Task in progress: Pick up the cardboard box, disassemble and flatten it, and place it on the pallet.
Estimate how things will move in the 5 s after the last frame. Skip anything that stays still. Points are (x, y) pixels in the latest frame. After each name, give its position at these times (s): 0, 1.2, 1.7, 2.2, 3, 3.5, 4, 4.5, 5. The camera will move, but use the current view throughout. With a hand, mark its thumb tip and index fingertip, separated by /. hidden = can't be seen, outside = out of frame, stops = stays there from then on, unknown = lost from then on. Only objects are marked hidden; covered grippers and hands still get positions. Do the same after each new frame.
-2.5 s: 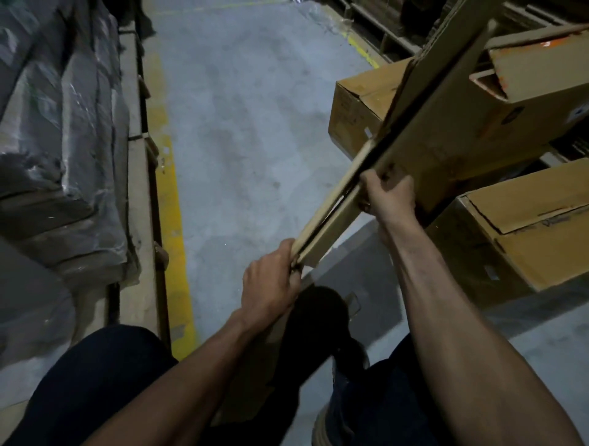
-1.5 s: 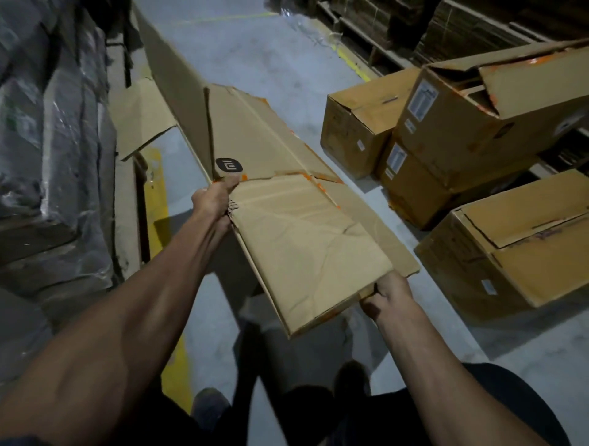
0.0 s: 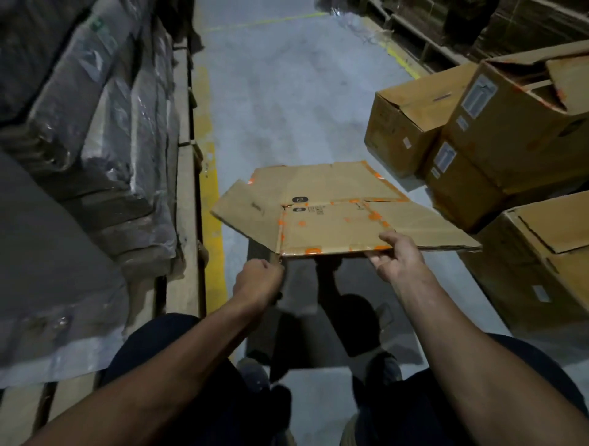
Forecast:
flattened cardboard box with orange tape: (327, 208) (313, 192) (319, 90) outside outside outside outside outside outside
left hand: (279, 269)/(281, 279) (264, 225)/(265, 226) (214, 83)/(216, 96) outside unknown
right hand: (373, 239)/(376, 231) (359, 226)/(359, 225) (401, 70)/(394, 88) outside unknown

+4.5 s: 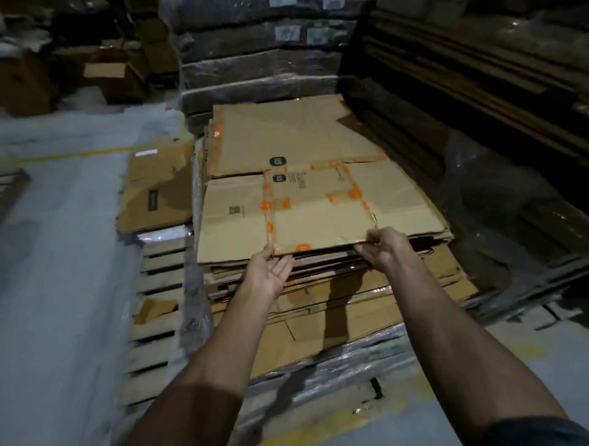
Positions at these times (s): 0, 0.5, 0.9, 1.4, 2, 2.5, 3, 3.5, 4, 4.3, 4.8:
left hand: (277, 244)/(283, 246) (292, 245)/(299, 253) (306, 248)/(293, 218) (315, 246)/(308, 228) (356, 396)/(355, 382) outside unknown
right hand: (366, 235)/(363, 234) (379, 219)/(390, 233) (329, 243)/(335, 210) (339, 239)/(345, 221) outside outside unknown

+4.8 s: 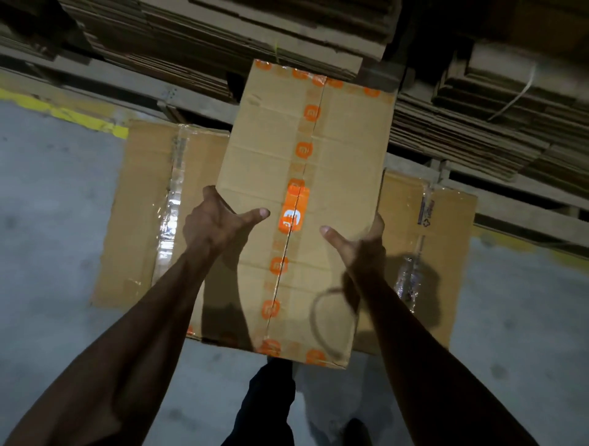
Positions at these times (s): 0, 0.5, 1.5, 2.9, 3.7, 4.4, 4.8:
brown carton with orange tape and white label: (294, 211) (308, 318) outside outside outside outside outside
left hand: (266, 207)/(217, 198) outside outside outside outside outside outside
right hand: (319, 227)/(368, 216) (401, 441)/(439, 365) outside outside outside outside outside

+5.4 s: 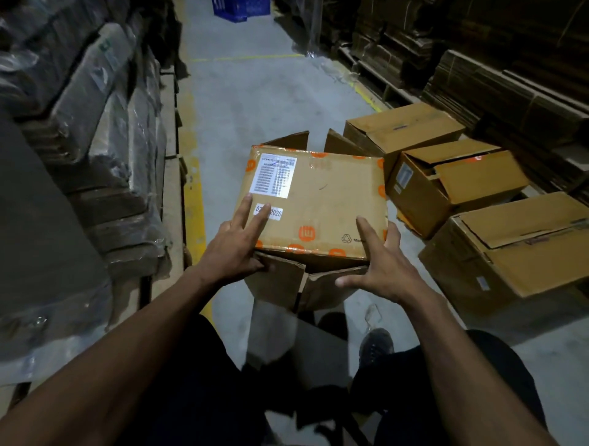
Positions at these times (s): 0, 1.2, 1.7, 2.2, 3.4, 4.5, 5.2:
brown carton with orange tape and white label: (315, 213) (315, 263) (315, 257) (298, 246) (293, 254) (288, 257) (286, 255)
left hand: (272, 266)/(266, 201) (287, 217)/(242, 179) (288, 279)/(259, 277) (273, 253)/(245, 257) (278, 266)/(260, 260) (248, 274)/(234, 272) (247, 273)/(232, 274)
right hand: (334, 278)/(360, 217) (348, 216)/(396, 192) (333, 280)/(367, 275) (326, 254)/(349, 248) (315, 280)/(325, 262) (304, 279)/(301, 261) (313, 269)/(322, 269)

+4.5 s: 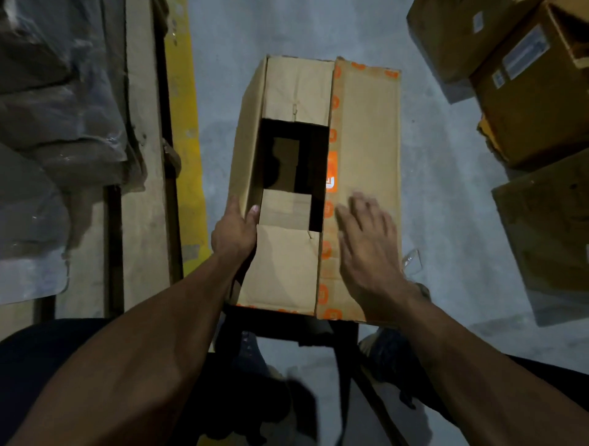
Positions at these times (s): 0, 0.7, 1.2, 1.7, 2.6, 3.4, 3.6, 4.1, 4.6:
brown carton with orange tape and white label: (318, 189) (317, 189) (331, 193) (323, 186) (335, 171) (327, 182) (328, 178) (317, 218) (316, 219)
left hand: (254, 205)/(234, 196) (253, 204)/(231, 199) (253, 204)/(229, 195) (255, 191)/(237, 188) (334, 226)/(331, 210) (329, 307)/(315, 282) (322, 285)/(317, 273) (317, 355)/(304, 335) (344, 205)/(328, 201)
right hand: (340, 232)/(338, 201) (364, 233)/(380, 233) (400, 229)/(417, 223) (395, 203)/(396, 218) (431, 213)/(417, 224) (381, 243)/(405, 234) (392, 260)/(410, 228) (393, 302)/(407, 277) (388, 200)/(422, 176)

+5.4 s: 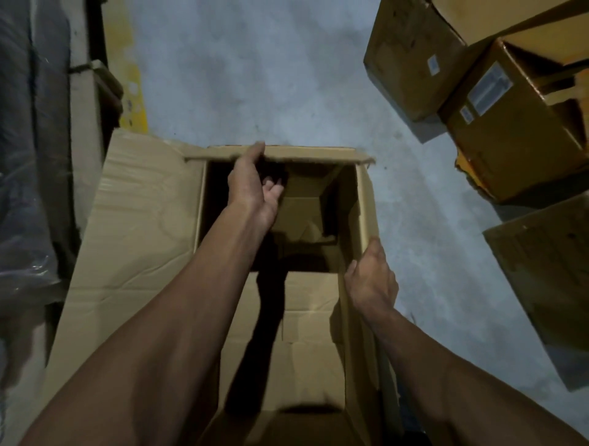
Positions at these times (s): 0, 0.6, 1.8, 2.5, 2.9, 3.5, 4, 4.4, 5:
brown carton with orange tape and white label: (281, 285) (282, 280) (275, 297) (278, 297) (285, 289) (332, 296) (319, 266) (320, 262) (327, 285)
left hand: (269, 146)/(270, 148) (285, 165)/(284, 145) (202, 329)/(162, 287) (191, 311)/(191, 292) (167, 295)/(161, 274) (351, 389)/(344, 332) (369, 387)/(349, 331) (362, 388)/(328, 384) (256, 271)/(216, 193)
right hand: (354, 260)/(371, 238) (353, 261)/(371, 234) (358, 323)/(379, 303) (372, 311)/(379, 292) (421, 293)/(427, 276) (496, 306)/(485, 280) (493, 285)/(488, 239) (492, 278)/(494, 227) (487, 293)/(488, 244)

